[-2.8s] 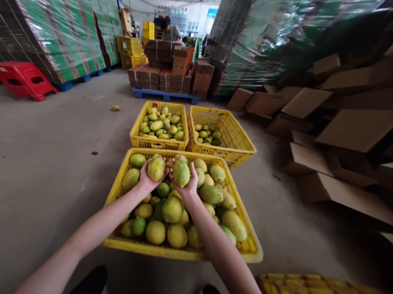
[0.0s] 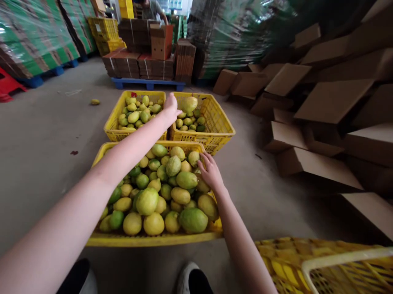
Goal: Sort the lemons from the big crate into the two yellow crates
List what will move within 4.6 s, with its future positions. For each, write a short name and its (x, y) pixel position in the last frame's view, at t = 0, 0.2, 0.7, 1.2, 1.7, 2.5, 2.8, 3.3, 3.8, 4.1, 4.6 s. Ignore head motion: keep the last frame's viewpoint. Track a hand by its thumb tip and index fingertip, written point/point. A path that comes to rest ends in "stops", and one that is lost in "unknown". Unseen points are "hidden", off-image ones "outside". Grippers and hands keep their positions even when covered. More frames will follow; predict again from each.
large pale lemon with dark spots: hidden hidden hidden (207, 147) (169, 166) (161, 160) (160, 161) (156, 162) (157, 160) (162, 157) (165, 156)
small dark green lemon: hidden hidden hidden hidden (128, 165) (145, 154) (145, 155) (142, 154) (140, 151) (143, 156) (145, 157)
right hand: (197, 160)/(196, 154) (198, 161)/(196, 154) (196, 167)/(190, 156) (208, 140)/(195, 135) (167, 162)/(167, 164) (152, 167)/(161, 154) (152, 169)/(161, 155) (154, 169)/(154, 155) (158, 155)/(159, 158) (167, 148)/(158, 159) (172, 147)/(159, 158)

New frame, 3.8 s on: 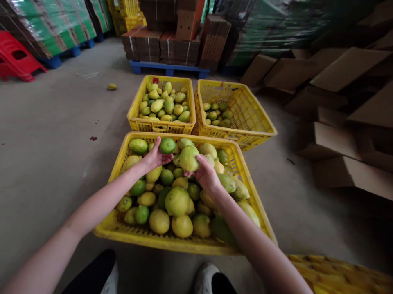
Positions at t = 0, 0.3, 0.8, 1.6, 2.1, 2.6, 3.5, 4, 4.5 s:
large pale lemon with dark spots: (189, 158) (195, 156) (200, 155) (193, 156) (189, 157) (191, 156) stops
small dark green lemon: (167, 146) (170, 151) (172, 153) (174, 157) (171, 153) (171, 146) (168, 142) (170, 144) (171, 145)
left hand: (163, 134)/(171, 152) (162, 136)/(178, 153) (167, 136)/(177, 154) (171, 147)/(177, 155) (166, 142)/(173, 151) (171, 143)/(169, 145) (172, 151)/(168, 134) (174, 153)/(169, 136) (175, 156)/(171, 138)
right hand: (194, 154)/(190, 156) (204, 146)/(188, 157) (211, 146)/(190, 156) (201, 151)/(192, 156) (194, 155)/(192, 157) (193, 158)/(195, 152) (184, 164)/(198, 150) stops

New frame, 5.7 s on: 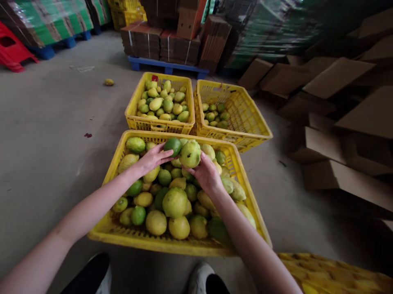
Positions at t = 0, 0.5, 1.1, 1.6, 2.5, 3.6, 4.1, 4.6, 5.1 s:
large pale lemon with dark spots: (190, 154) (196, 152) (200, 158) (215, 171) (194, 180) hidden hidden hidden hidden
small dark green lemon: (173, 147) (176, 146) (164, 181) (168, 89) (162, 94) stops
large round yellow-green lemon: (174, 202) (174, 202) (174, 202) (174, 202) (174, 202) (174, 202) (174, 202) (167, 205) (150, 200)
large bumpy green lemon: (184, 145) (184, 145) (184, 145) (184, 145) (184, 145) (184, 145) (184, 145) (184, 152) (214, 168)
left hand: (173, 149)/(175, 143) (169, 147)/(170, 143) (168, 188)/(168, 179) (163, 80)/(166, 94) (160, 143)/(155, 128) (161, 142)/(153, 128) (163, 140)/(160, 129) (165, 216)/(170, 197) (181, 192)/(179, 181)
right hand: (198, 153)/(194, 150) (198, 160)/(196, 149) (203, 163)/(198, 153) (218, 174)/(211, 161) (199, 173)/(190, 178) (185, 151)/(188, 139) (182, 157)/(182, 139) (179, 157)/(184, 143) (222, 152)/(218, 154)

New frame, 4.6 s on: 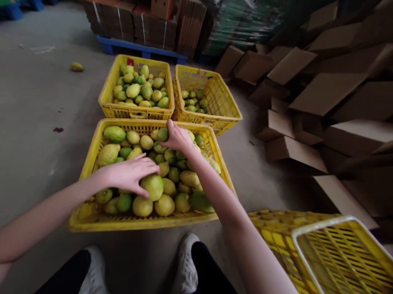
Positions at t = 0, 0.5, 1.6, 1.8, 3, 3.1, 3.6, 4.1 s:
large round yellow-green lemon: (152, 187) (135, 182) stops
large bumpy green lemon: (163, 135) (189, 144) (175, 133) (175, 134) (192, 141) stops
yellow oval lemon: (163, 169) (164, 168) (158, 133) (158, 135) (141, 137) (141, 138) (142, 138) (144, 136)
left hand: (150, 196)/(155, 180) (165, 174)/(163, 165) (162, 137)/(162, 130) (165, 144)/(161, 127) (142, 124)/(149, 123) (141, 125)/(147, 123) (138, 125)/(148, 119) (140, 127)/(151, 126)
right hand: (161, 143)/(165, 128) (198, 131)/(195, 134) (174, 149)/(179, 131) (169, 151)/(177, 132) (199, 130)/(184, 134) (198, 130)/(186, 133) (195, 133)/(185, 131) (195, 132)/(185, 130)

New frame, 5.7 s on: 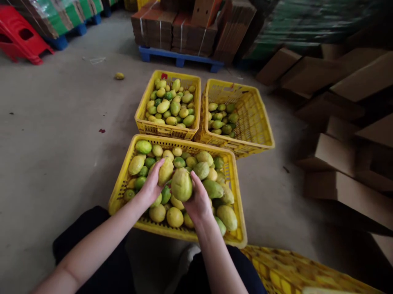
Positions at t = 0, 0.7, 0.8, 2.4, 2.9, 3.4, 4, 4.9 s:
large bumpy green lemon: (182, 185) (185, 176) (184, 175) (240, 176) (222, 175) (236, 117) hidden hidden
yellow oval lemon: (165, 171) (162, 170) (161, 169) (184, 122) hidden hidden hidden hidden
large bumpy yellow lemon: (136, 164) (136, 164) (136, 164) (136, 164) (136, 164) (136, 164) (138, 160) (157, 165)
left hand: (164, 161)/(166, 161) (157, 161)/(161, 155) (155, 159)/(161, 155) (189, 111)/(188, 122) (161, 175)/(158, 177) (148, 177)/(146, 176) (142, 167)/(143, 158) (147, 158)/(161, 158)
right hand: (187, 171)/(182, 171) (193, 168)/(193, 169) (193, 168)/(193, 170) (246, 173)/(245, 159) (228, 169)/(225, 163) (244, 127)/(240, 124) (215, 168)/(216, 165) (191, 174)/(191, 173)

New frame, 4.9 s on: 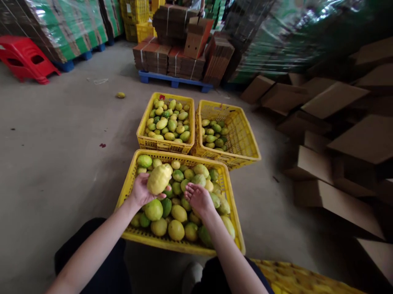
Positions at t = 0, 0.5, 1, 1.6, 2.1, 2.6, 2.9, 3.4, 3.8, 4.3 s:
large bumpy yellow lemon: (160, 179) (147, 170) (154, 167) (155, 183) (165, 190) (169, 193) (174, 188) (194, 177) (186, 182) (185, 190)
small yellow lemon: (176, 164) (176, 165) (185, 161) (186, 184) (169, 173) (171, 178) (172, 175) (167, 173) (171, 179) (167, 183)
left hand: (151, 173)/(163, 172) (139, 161)/(150, 162) (146, 164)/(151, 159) (153, 168)/(162, 172) (163, 175)/(168, 168) (169, 179)/(169, 181) (173, 178)/(172, 176) (174, 183)/(167, 168) (178, 190)/(171, 173) (165, 170)/(169, 174)
right hand: (190, 186)/(190, 186) (172, 165)/(175, 166) (182, 163)/(183, 168) (177, 180)/(180, 183) (156, 195)/(168, 170) (160, 206)/(164, 182) (166, 201)/(168, 182) (188, 182)/(193, 169) (182, 184)/(186, 169) (187, 180)/(184, 184)

